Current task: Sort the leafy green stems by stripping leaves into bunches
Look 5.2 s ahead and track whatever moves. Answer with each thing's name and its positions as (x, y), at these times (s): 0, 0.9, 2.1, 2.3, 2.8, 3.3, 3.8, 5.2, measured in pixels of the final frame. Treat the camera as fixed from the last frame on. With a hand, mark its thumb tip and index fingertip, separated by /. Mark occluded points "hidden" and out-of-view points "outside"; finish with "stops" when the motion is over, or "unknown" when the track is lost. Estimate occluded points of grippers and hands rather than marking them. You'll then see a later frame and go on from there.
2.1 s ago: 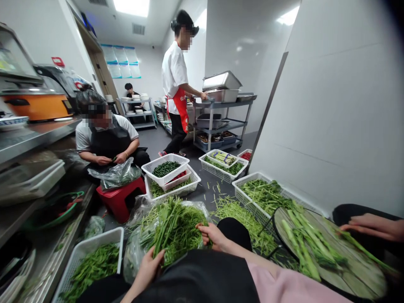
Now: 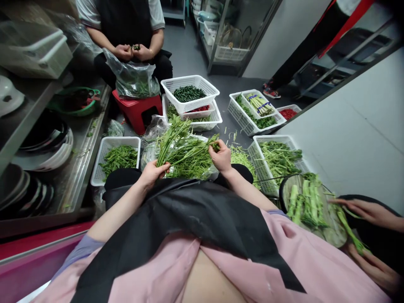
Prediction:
bunch of leafy green stems: (170, 142) (171, 138) (156, 139) (162, 136) (173, 136) (183, 143) (176, 138) (199, 151)
left hand: (171, 164)/(167, 166) (169, 164)/(166, 163) (161, 160)/(157, 162) (165, 160)/(160, 162) (174, 161)/(169, 162) (179, 163)/(174, 164) (178, 162)/(175, 161) (185, 172)/(184, 171)
right hand: (211, 145)/(212, 145) (192, 157)/(186, 153) (202, 155)/(199, 152) (204, 146)/(197, 143) (208, 142)/(205, 145) (193, 164)/(189, 165) (194, 162)/(195, 164) (224, 147)/(225, 149)

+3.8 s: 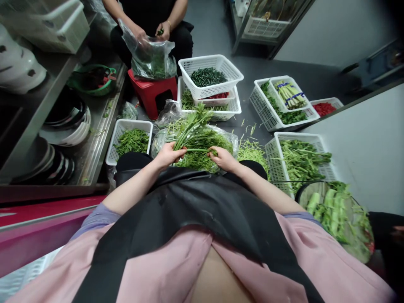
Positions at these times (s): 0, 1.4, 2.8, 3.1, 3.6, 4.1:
bunch of leafy green stems: (190, 127) (212, 143) (207, 131) (199, 128) stops
left hand: (190, 152)/(187, 151) (195, 163)/(194, 162) (189, 155)/(185, 154) (183, 155)/(179, 154) (186, 160)/(181, 159) (187, 161)/(182, 159)
right hand: (206, 154)/(207, 156) (241, 141)/(241, 144) (221, 146)/(217, 139) (219, 148)/(216, 143) (209, 145)/(208, 146) (210, 144)/(210, 143)

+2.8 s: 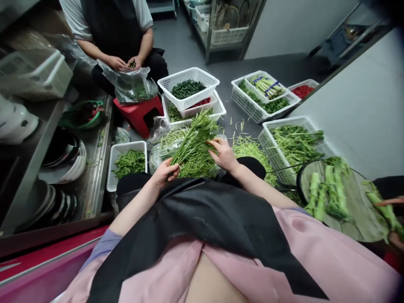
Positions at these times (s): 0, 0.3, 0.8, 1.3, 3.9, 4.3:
bunch of leafy green stems: (193, 140) (185, 139) (187, 140) (186, 140) (150, 128) (154, 127)
left hand: (181, 166)/(178, 166) (175, 168)/(172, 167) (178, 171)/(175, 172) (180, 172)/(176, 171) (154, 164)/(152, 163) (157, 165)/(154, 163)
right hand: (210, 151)/(205, 145) (208, 153)/(204, 149) (196, 153)/(197, 154) (197, 152)/(198, 151) (205, 156)/(201, 153) (204, 117)/(204, 119)

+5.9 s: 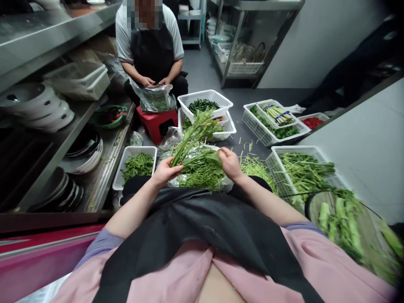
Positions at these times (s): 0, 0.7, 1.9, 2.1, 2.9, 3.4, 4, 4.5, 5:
bunch of leafy green stems: (191, 138) (193, 144) (201, 156) (205, 153) (195, 148) (199, 150) (196, 140) (200, 145) (184, 140)
left hand: (185, 166)/(180, 165) (191, 162)/(187, 161) (198, 173)/(192, 172) (199, 175)/(193, 174) (192, 167)/(190, 169) (194, 168)/(191, 169) (191, 166)/(183, 170) (192, 166)/(181, 169) (170, 161)/(162, 167)
right hand: (219, 150)/(220, 156) (210, 162)/(212, 165) (198, 179)/(198, 179) (204, 171)/(203, 175) (207, 175)/(207, 176) (197, 161)/(204, 165) (210, 162)/(213, 165) (219, 156)/(218, 154) (232, 165)/(232, 164)

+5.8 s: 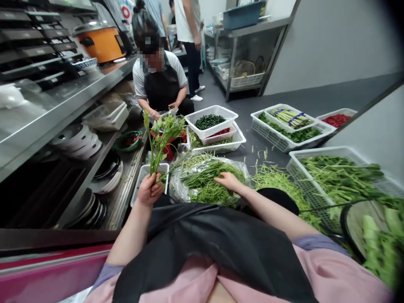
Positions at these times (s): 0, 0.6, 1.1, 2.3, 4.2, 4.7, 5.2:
bunch of leafy green stems: (160, 145) (184, 150) (175, 152) (184, 153) hidden hidden hidden
left hand: (156, 174)/(157, 180) (177, 181)/(174, 184) (169, 179)/(163, 182) (181, 177)/(175, 180) unknown
right hand: (214, 180)/(218, 182) (224, 157)/(221, 161) (230, 165)/(234, 168) (207, 172)/(204, 172) (232, 174)/(229, 172) (213, 193)/(215, 195) (219, 180)/(222, 184)

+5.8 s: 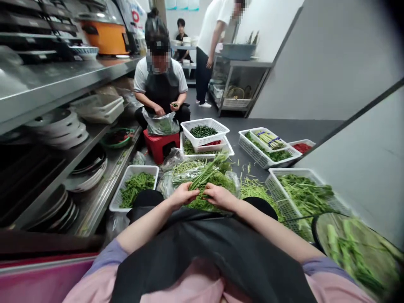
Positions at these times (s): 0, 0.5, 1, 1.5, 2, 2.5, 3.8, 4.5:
bunch of leafy green stems: (207, 173) (210, 164) (212, 171) (200, 164) (204, 165) (173, 153) (188, 157) (181, 156)
left hand: (204, 190)/(197, 189) (207, 186)/(202, 185) (202, 184)/(200, 188) (198, 182)/(192, 183) (198, 186)/(193, 185) (172, 179)/(166, 179) (182, 183)/(177, 182) (174, 182)/(171, 182)
right hand: (204, 198)/(203, 198) (206, 190)/(207, 194) (228, 177)/(226, 172) (222, 185)/(219, 182) (223, 187)/(220, 182) unknown

